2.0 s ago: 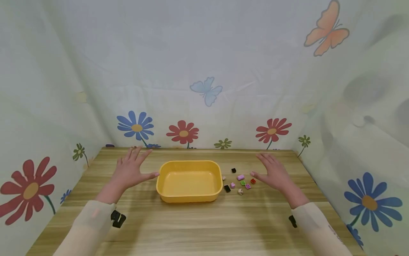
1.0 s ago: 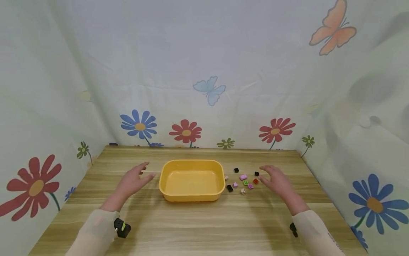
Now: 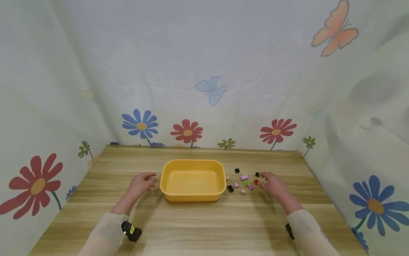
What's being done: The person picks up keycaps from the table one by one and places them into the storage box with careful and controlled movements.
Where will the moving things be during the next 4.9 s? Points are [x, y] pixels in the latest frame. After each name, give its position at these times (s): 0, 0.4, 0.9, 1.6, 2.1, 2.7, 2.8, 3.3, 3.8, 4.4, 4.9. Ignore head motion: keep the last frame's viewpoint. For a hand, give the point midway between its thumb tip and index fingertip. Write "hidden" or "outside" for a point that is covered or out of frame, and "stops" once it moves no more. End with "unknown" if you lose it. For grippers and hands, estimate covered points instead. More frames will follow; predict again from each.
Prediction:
red keycap: [256, 182] [256, 182] [256, 182] [257, 181] [257, 181] [257, 180] [257, 180] [259, 176] [256, 171] [252, 167] [244, 161]
left hand: [154, 175] [158, 178] [158, 181] [160, 181] [159, 182] [158, 182] [157, 181] stops
right hand: [253, 178] [253, 180] [252, 179] [251, 179] [251, 180] [252, 179] [252, 179] [254, 176] [251, 170] [247, 166] [240, 161]

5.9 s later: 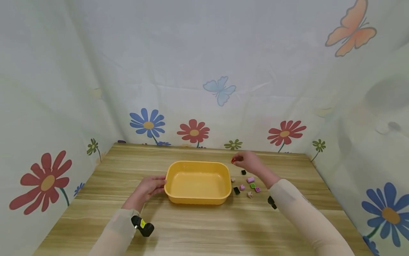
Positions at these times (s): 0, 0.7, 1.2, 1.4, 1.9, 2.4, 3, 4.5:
red keycap: [234, 160] [215, 159] [206, 160] [203, 161] [196, 166] [189, 173] [184, 182] [182, 186]
right hand: [228, 160] [211, 159] [202, 161] [198, 163] [192, 166] [185, 172] [181, 182] [180, 185]

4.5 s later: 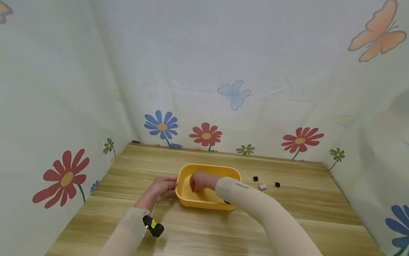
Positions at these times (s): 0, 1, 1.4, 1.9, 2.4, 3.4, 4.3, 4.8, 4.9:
right hand: [190, 188] [194, 178] [205, 168] [219, 166] [237, 169] [266, 186] [267, 195] stops

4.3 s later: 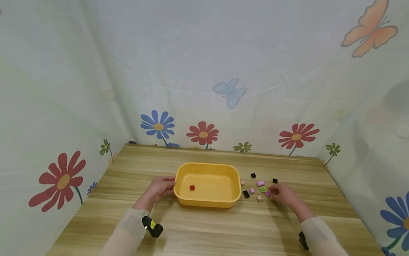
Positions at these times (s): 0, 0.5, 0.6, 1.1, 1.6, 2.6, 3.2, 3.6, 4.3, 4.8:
purple keycap: [268, 194] [268, 194] [268, 194] [268, 194] [269, 194] [270, 188] [271, 181] [270, 176] [257, 161] [249, 158]
right hand: [265, 191] [263, 192] [263, 192] [263, 192] [263, 192] [265, 186] [265, 181] [264, 176] [251, 162] [243, 158]

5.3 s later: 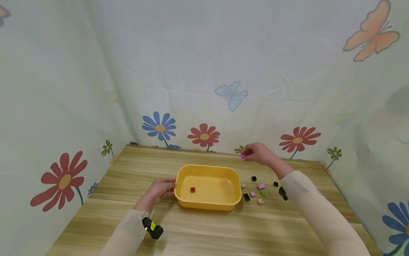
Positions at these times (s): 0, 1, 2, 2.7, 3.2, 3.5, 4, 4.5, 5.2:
purple keycap: [243, 156] [215, 159] [201, 173] [199, 181] [198, 183] [199, 184] stops
right hand: [237, 157] [211, 160] [197, 173] [195, 180] [194, 182] [195, 182] [195, 185] [195, 185] [196, 176]

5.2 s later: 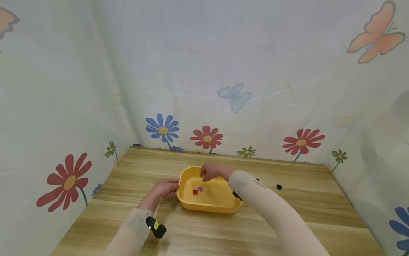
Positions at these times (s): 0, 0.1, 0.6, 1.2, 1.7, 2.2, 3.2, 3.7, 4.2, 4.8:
right hand: [198, 178] [200, 176] [213, 172] [233, 178] [249, 185] [256, 193] [259, 202] stops

